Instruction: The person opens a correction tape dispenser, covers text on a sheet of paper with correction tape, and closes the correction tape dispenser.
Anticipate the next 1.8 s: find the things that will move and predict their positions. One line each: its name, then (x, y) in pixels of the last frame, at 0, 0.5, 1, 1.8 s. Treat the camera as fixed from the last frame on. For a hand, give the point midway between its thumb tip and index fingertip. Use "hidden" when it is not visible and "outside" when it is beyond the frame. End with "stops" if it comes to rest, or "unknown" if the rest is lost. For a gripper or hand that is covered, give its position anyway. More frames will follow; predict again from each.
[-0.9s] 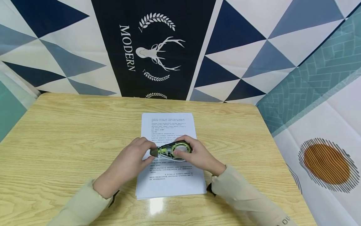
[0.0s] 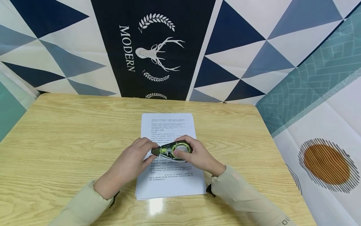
green and black correction tape dispenser: (175, 151) (176, 154) (178, 158) (221, 139)
small dark translucent dispenser cap: (155, 151) (157, 154) (159, 153) (212, 125)
left hand: (163, 153) (164, 155) (164, 153) (155, 152)
right hand: (179, 148) (181, 149) (185, 153) (231, 134)

